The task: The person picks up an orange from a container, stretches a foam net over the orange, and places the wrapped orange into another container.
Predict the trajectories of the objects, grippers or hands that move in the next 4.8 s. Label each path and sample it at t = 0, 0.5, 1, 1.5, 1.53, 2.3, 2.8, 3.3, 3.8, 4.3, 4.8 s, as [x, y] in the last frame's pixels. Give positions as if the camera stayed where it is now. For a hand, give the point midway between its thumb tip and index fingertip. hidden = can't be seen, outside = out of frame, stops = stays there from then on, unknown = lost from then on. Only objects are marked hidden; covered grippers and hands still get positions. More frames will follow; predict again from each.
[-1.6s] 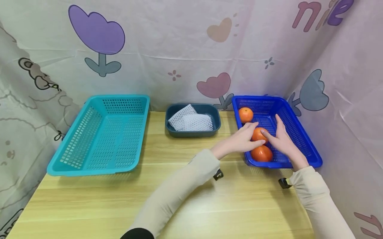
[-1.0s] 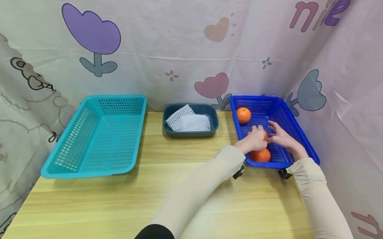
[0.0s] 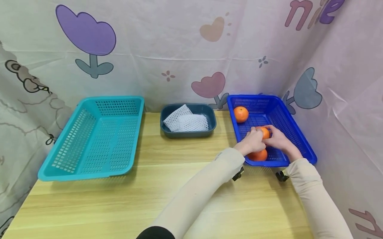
orange: [262, 133] [272, 123] [267, 123] [248, 129] [246, 130] [197, 151] [190, 156] [189, 157] stops
left hand: [260, 139] [268, 126] [263, 122] [245, 130] [243, 131] [191, 153] [185, 158] [181, 159] [183, 159] stops
right hand: [260, 135] [268, 123] [264, 121] [244, 128] [242, 128] [193, 151] [187, 157] [185, 157] [185, 158] [184, 160] [188, 153]

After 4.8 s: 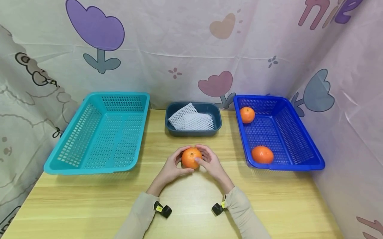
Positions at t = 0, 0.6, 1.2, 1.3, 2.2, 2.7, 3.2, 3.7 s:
white foam net: [198, 121] [198, 121] [195, 123] [195, 123] [201, 113] [213, 134] [215, 148] [216, 149]
right hand: [192, 153] [194, 120] [194, 121] [195, 122] [202, 110] [214, 131] [217, 144] [218, 144]

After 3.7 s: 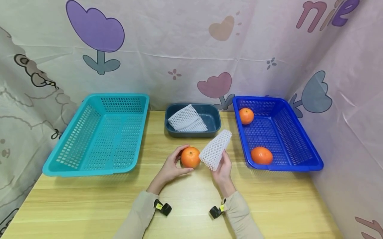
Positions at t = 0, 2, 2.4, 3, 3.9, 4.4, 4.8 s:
white foam net: [215, 149] [214, 180] [207, 182] [202, 183] [192, 160] stops
left hand: [186, 158] [197, 164] [192, 163] [194, 166] [179, 147] stops

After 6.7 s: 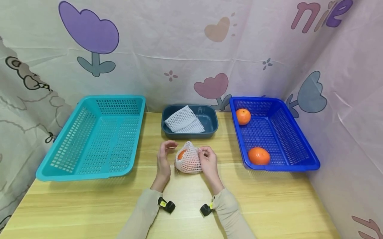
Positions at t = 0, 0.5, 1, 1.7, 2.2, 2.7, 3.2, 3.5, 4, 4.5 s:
orange: [188, 159] [188, 158] [188, 159] [185, 156] [188, 154] [192, 150] [193, 151] [193, 151] [194, 150] [190, 152]
white foam net: [189, 159] [190, 158] [190, 159] [186, 157] [189, 157] [192, 151] [193, 151] [193, 152] [194, 151] [190, 152]
left hand: [167, 145] [188, 159] [188, 161] [185, 157] [184, 153] [178, 148] [178, 148] [178, 149] [179, 150] [184, 153]

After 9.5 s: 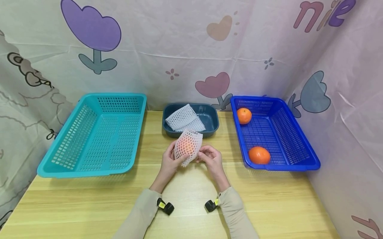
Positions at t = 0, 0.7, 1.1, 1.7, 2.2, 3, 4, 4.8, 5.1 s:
orange: [187, 147] [187, 146] [189, 147] [190, 148] [189, 148] [190, 149] [191, 148] [195, 147] [195, 147]
right hand: [195, 153] [194, 151] [194, 150] [194, 149] [194, 150] [199, 147] [195, 150] [199, 146] [198, 147]

